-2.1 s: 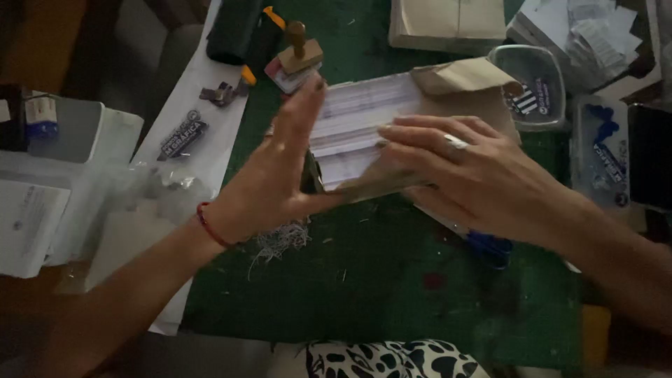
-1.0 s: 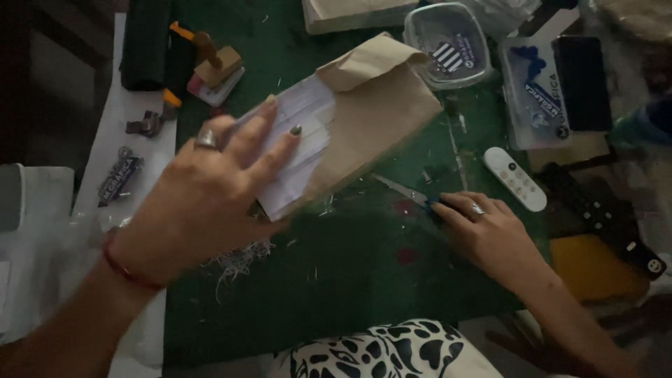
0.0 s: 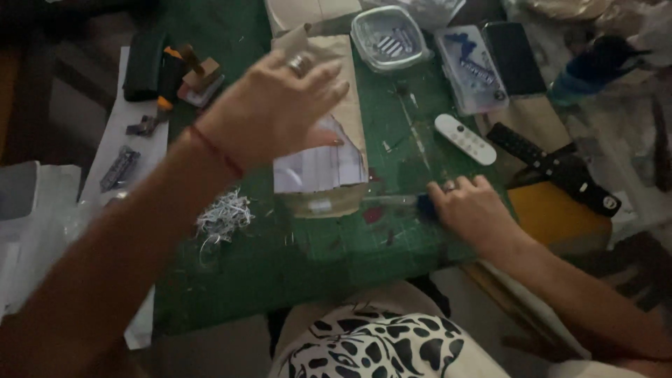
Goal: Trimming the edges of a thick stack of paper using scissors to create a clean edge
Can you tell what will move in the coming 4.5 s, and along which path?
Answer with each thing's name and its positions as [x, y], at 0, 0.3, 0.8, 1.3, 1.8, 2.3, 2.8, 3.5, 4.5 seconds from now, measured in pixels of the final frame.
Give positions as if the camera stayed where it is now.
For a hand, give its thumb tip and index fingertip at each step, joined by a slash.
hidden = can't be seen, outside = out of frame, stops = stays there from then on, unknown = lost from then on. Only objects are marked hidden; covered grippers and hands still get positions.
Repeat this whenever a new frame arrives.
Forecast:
paper stack in brown wrapping: [320, 124] [316, 120] [317, 150] [315, 155] stops
blue-handled scissors: [417, 202] [432, 198] [468, 169] [449, 176] [434, 182] [423, 178] [408, 163] [404, 155] [396, 140]
left hand: [338, 138]/[348, 79] [345, 117]/[354, 47] [335, 100]/[287, 51] [338, 109]/[314, 71] [341, 135]/[332, 108] [351, 127]/[340, 145] [354, 130]/[342, 143] [345, 122]/[337, 129] [324, 107]/[316, 102]
right hand: [443, 199]/[437, 192] [462, 207]/[452, 178] [498, 208]/[499, 156] [482, 224]/[489, 170] [459, 232]/[462, 177] [444, 220]/[439, 167] [430, 202]/[426, 157] [435, 185]/[423, 150] [426, 176]/[427, 139]

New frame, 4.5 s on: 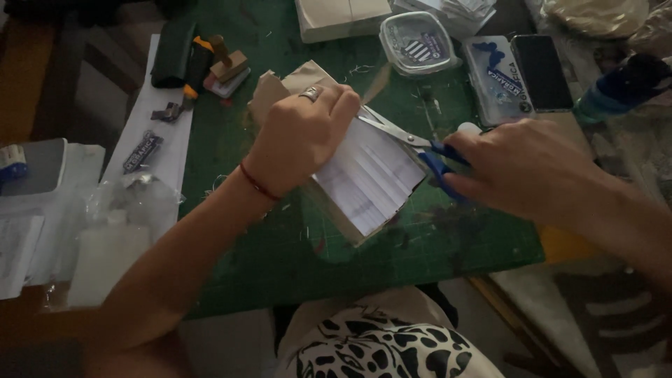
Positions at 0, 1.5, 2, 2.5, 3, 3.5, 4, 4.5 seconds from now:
blue-handled scissors: [422, 144] [435, 147] [434, 140] [394, 123] [393, 124] [411, 123] [403, 120] [396, 114]
large strip of brown wrapping paper: hidden [356, 114] [358, 56] [279, 50] hidden hidden hidden hidden
left hand: [354, 104]/[347, 100] [343, 101]/[334, 108] [348, 68]/[323, 77] outside/[257, 32] [267, 100]/[269, 81] [309, 71]/[325, 75] [319, 72]/[328, 73] [327, 68]/[329, 72]
right hand: [449, 181]/[453, 145] [466, 182]/[465, 142] [457, 176]/[461, 145] [416, 153]/[424, 124] [411, 160]/[439, 138] [430, 164]/[450, 130] [423, 156]/[452, 137] [414, 146]/[435, 132]

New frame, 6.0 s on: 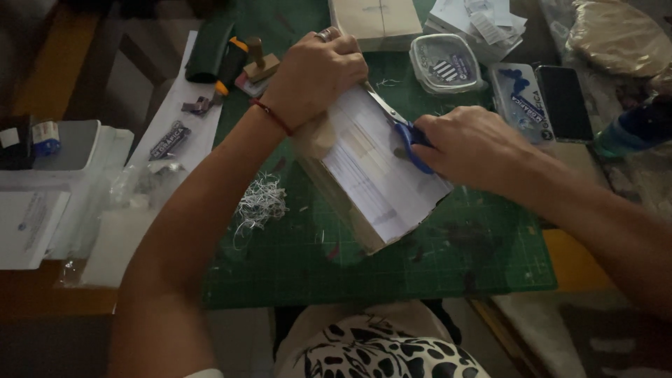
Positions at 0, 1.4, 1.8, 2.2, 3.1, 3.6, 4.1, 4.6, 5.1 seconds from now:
blue-handled scissors: [399, 121] [386, 103] [409, 106] [430, 127] [414, 105] [425, 102] [428, 100] [432, 102] [433, 97]
jagged piece of brown wrapping paper: hidden hidden hidden [303, 81] [287, 61] [305, 98] [305, 98] [303, 92] [276, 86]
left hand: [360, 68]/[356, 77] [365, 61]/[359, 69] [337, 33]/[333, 35] [309, 102]/[308, 99] [287, 105]/[306, 78] [313, 140]/[301, 128] [289, 65]/[227, 39] [290, 93]/[265, 100] [254, 33]/[237, 31]
right hand: [413, 149]/[432, 143] [394, 129]/[413, 121] [423, 135]/[434, 124] [450, 161]/[454, 136] [428, 159]/[431, 113] [440, 151]/[442, 112] [447, 154]/[446, 116] [447, 150]/[445, 112] [445, 149]/[450, 111]

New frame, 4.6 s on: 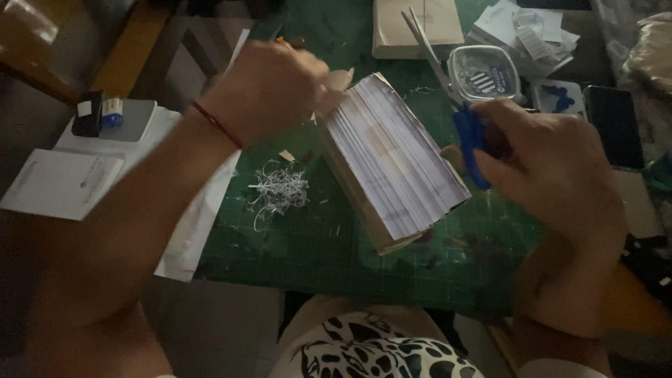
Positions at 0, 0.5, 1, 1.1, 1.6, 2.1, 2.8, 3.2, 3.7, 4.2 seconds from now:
blue-handled scissors: [459, 105] [460, 101] [454, 75] [451, 62] [414, 71] [394, 77] [373, 85] [372, 90] [379, 91] [438, 65]
jagged piece of brown wrapping paper: [334, 84] [312, 79] [313, 102] [317, 100] [289, 86] [280, 78] [274, 77] [268, 59] [258, 34] [228, 105]
left hand: [325, 87]/[302, 92] [300, 31]/[285, 28] [361, 107]/[370, 93] [352, 112]/[360, 91] [322, 81]/[315, 92] [325, 73]/[316, 81] [343, 84]/[328, 73] [335, 108]/[328, 95] [300, 36]/[287, 51] [251, 97]/[263, 85]
right hand: [468, 153]/[472, 117] [466, 153]/[477, 116] [469, 119]/[474, 93] [468, 101]/[477, 71] [453, 79]/[420, 59] [440, 67]/[397, 55] [414, 78]/[373, 66] [412, 85]/[373, 71] [425, 86]/[381, 70] [452, 90]/[446, 70]

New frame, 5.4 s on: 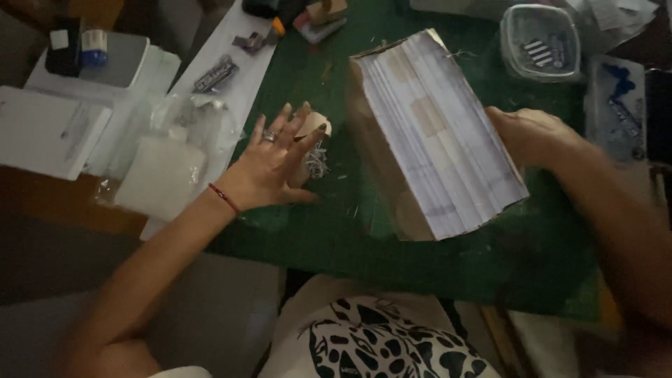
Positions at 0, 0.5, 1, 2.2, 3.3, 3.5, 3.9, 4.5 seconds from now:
pile of white paper shreds: [314, 162] [318, 156] [314, 143] hidden hidden hidden [301, 137] [293, 126]
jagged piece of brown wrapping paper: [311, 128] [323, 135] [319, 151] hidden hidden hidden hidden [292, 137]
left hand: [314, 200]/[323, 128] [307, 151]/[325, 139] [315, 129]/[314, 127] [343, 176]/[341, 170] [345, 173]/[352, 138] [333, 169]/[349, 131] [302, 139]/[302, 104] [283, 137]/[302, 104]
right hand: [491, 150]/[488, 123] [495, 145]/[494, 119] [514, 158]/[512, 129] [527, 222]/[528, 209] [529, 225]/[527, 215] [634, 159]/[635, 153] [644, 113]/outside [645, 102]/outside

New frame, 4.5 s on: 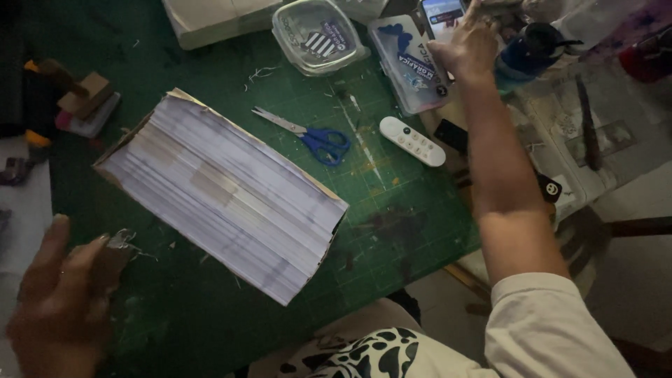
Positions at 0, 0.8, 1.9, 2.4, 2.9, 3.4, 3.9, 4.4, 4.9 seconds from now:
jagged piece of brown wrapping paper: [110, 268] [112, 266] [101, 271] [99, 272] [80, 278] [74, 278] [75, 281] stops
left hand: [103, 272]/[96, 231] [102, 275]/[98, 235] [100, 304]/[89, 243] [101, 277]/[110, 275] [94, 291]/[98, 282] [117, 292]/[111, 266] [139, 328]/[116, 272] [127, 304]/[119, 268] [123, 303]/[116, 268]
right hand: [429, 46]/outside [470, 43]/[471, 7] [467, 67]/[471, 17] [469, 52]/[467, 6] [467, 56]/[459, 8] [468, 66]/[462, 17] [472, 57]/[482, 13] [481, 69]/[486, 25] [491, 63]/[495, 13]

